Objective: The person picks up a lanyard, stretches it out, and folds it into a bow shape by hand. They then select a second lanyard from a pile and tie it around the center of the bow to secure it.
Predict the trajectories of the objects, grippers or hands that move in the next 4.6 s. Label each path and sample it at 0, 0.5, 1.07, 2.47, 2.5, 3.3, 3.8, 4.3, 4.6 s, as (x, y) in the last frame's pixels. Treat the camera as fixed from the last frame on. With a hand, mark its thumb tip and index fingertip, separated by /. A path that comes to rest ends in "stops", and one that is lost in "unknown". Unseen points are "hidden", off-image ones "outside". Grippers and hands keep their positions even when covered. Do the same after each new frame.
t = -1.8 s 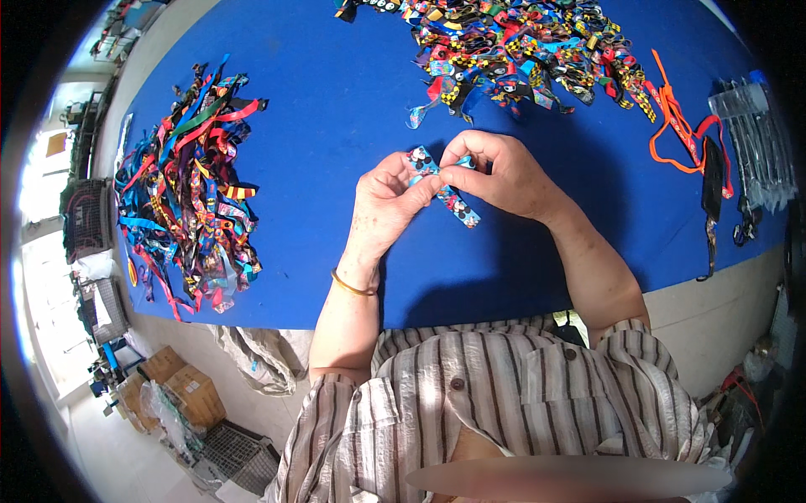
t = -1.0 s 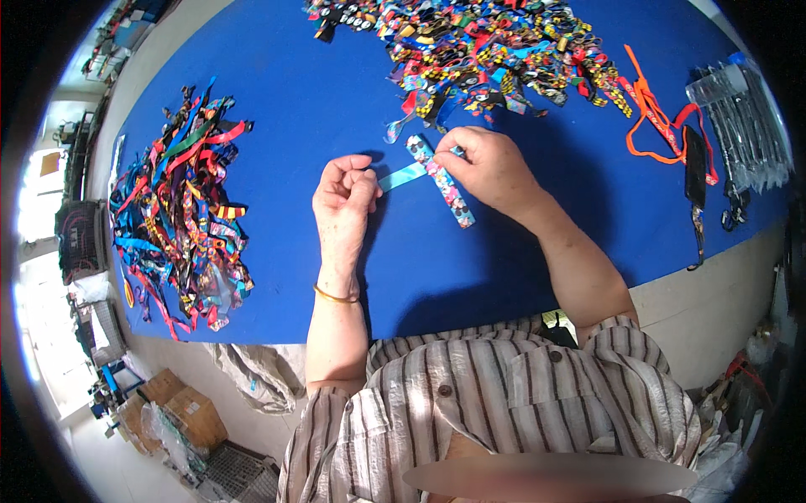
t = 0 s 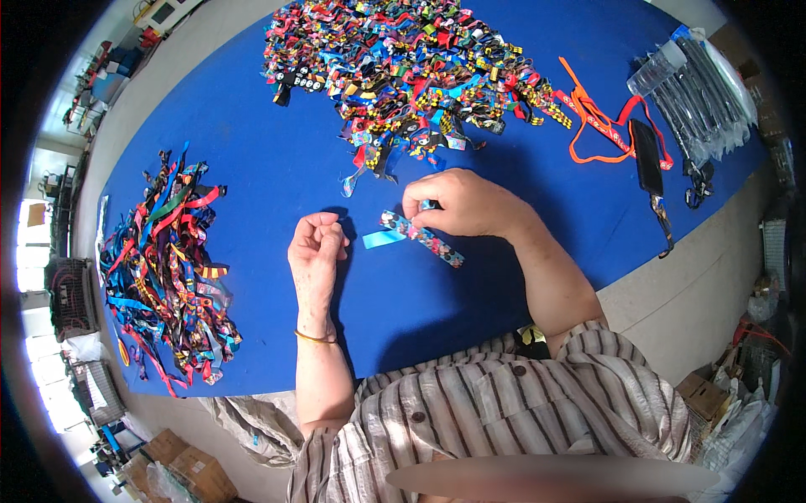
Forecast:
light blue patterned lanyard bow: (413, 234) (479, 205) (504, 157) (470, 114) (471, 114) (461, 116) (462, 113) (481, 135) (481, 135)
left hand: (336, 223)/(336, 216) (357, 222)/(357, 218) (451, 171)/(473, 131) (448, 177)/(455, 159) (448, 178)/(456, 159) (447, 175)/(451, 152) (446, 174)/(447, 148) (417, 150)/(413, 146) (416, 152)/(410, 146)
right hand: (422, 221)/(421, 215) (495, 201)/(491, 191) (517, 154)/(514, 145) (480, 116)/(473, 101) (480, 116)/(471, 101) (471, 123)/(460, 107) (478, 120)/(469, 99) (462, 181)/(458, 178) (457, 192)/(457, 190)

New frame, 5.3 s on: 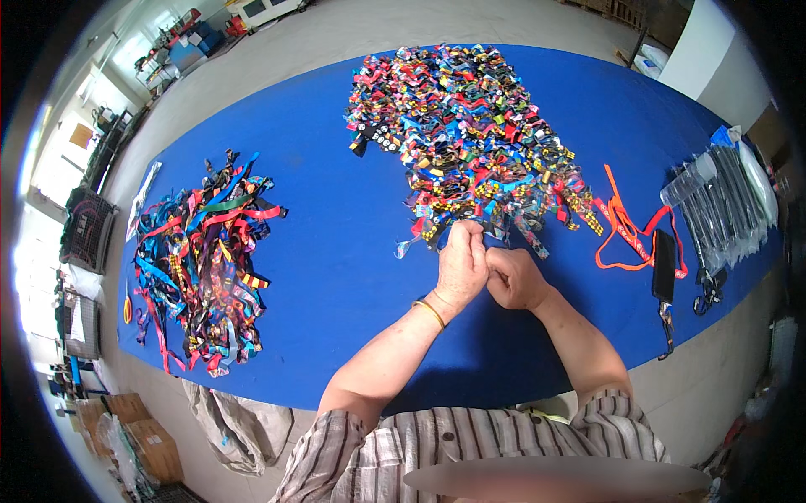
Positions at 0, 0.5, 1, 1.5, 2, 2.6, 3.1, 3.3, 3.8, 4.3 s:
black patterned lanyard: hidden hidden hidden hidden hidden (206, 256) (209, 255) (248, 280) (366, 298) (399, 337)
left hand: (477, 235)/(475, 227) (482, 231)/(481, 224) (422, 216)/(420, 209) (232, 249)/(226, 247) (226, 261)/(207, 255) (216, 256)/(213, 257) (218, 257)/(218, 258) (275, 278)/(272, 277) (409, 352)/(408, 345) (371, 331)/(364, 331)
right hand: (492, 272)/(493, 271) (493, 271)/(489, 267) (496, 270)/(491, 270) (494, 267)/(490, 267) (494, 264)/(490, 265) (491, 262)/(488, 262) (491, 261)/(487, 261) (489, 266)/(485, 266) (433, 343)/(404, 325) (425, 351)/(431, 349)

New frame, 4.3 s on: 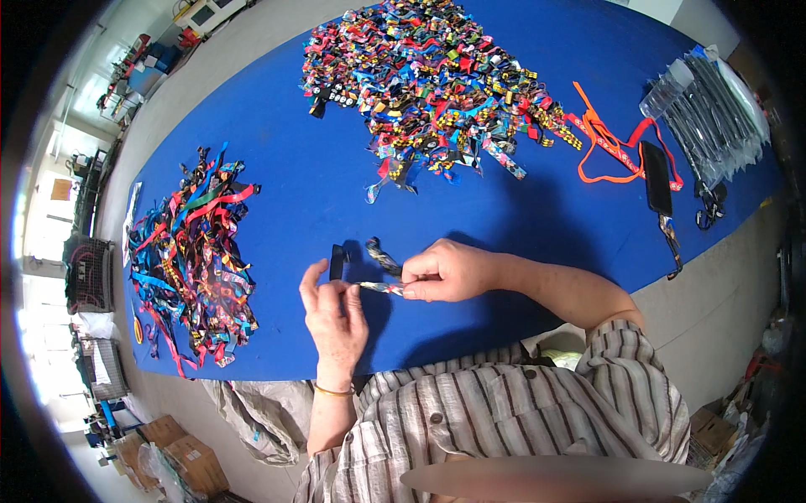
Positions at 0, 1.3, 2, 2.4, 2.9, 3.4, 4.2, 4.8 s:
black patterned lanyard: (382, 287) (383, 257) (397, 262) (398, 260) (399, 258) (392, 259) (373, 257) (396, 247)
left hand: (352, 285)/(346, 286) (289, 284)/(285, 288) (280, 282)/(275, 281) (278, 283)/(267, 282) (307, 275)/(288, 287) (335, 270)/(301, 288) (338, 274)/(332, 264) (374, 229)/(376, 227)
right hand: (410, 297)/(417, 294) (488, 230)/(498, 228) (525, 232)/(537, 233) (528, 225)/(542, 221) (526, 220)/(532, 219) (500, 227)/(519, 219) (353, 265)/(358, 259) (382, 228)/(378, 227)

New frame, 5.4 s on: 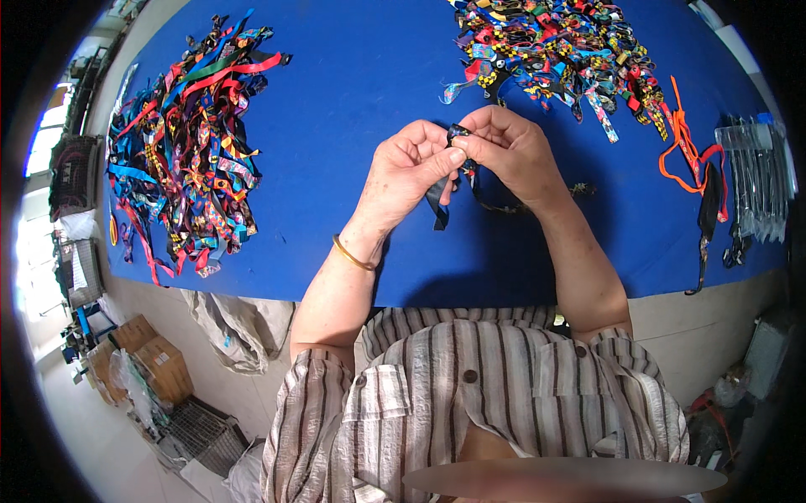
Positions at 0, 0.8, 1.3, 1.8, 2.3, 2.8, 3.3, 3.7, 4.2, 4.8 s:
black patterned lanyard: (469, 169) (434, 149) (426, 143) (441, 158) (449, 157) (447, 157) (440, 136) (434, 141) (449, 155) (438, 144)
left hand: (460, 149)/(455, 146) (413, 125)/(417, 128) (386, 120)/(397, 122) (415, 140)/(423, 140) (435, 148)/(449, 147) (433, 145)/(449, 147) (407, 126)/(424, 122) (392, 125)/(409, 117) (431, 145)/(443, 134) (420, 135)/(433, 126)
right hand: (463, 139)/(461, 133) (443, 178)/(444, 173) (459, 144)/(458, 135) (465, 136)/(449, 135) (462, 143)/(460, 144) (461, 136)/(455, 144) (474, 120)/(471, 123) (479, 114)/(476, 119) (459, 132)/(453, 125) (454, 140)/(452, 143)

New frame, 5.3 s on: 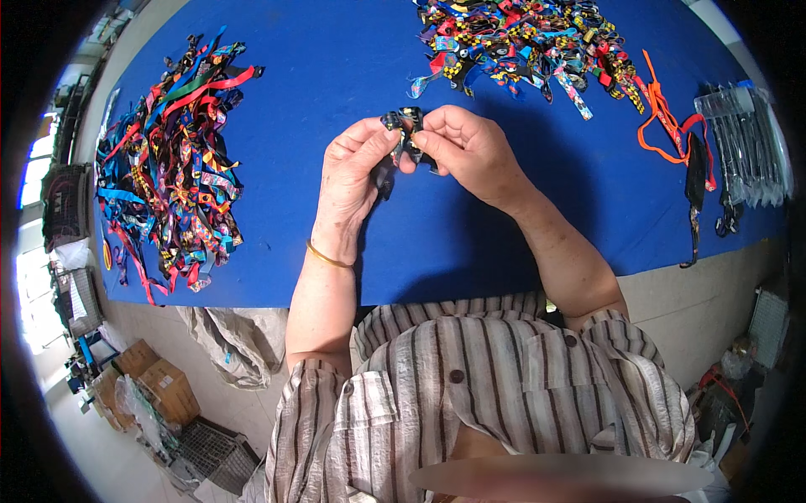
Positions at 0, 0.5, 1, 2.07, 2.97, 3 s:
black patterned lanyard: (408, 138) (402, 138) (404, 140) (409, 150) (420, 154) (420, 154)
left hand: (391, 131)/(402, 124) (365, 126)/(380, 116) (379, 123)/(374, 121) (408, 145)/(415, 135) (416, 145)/(407, 144) (413, 142)/(404, 141)
right hand: (418, 135)/(421, 139) (430, 123)/(431, 132) (427, 128)/(431, 133) (424, 150)/(427, 152) (426, 133)/(428, 132) (426, 136)/(429, 133)

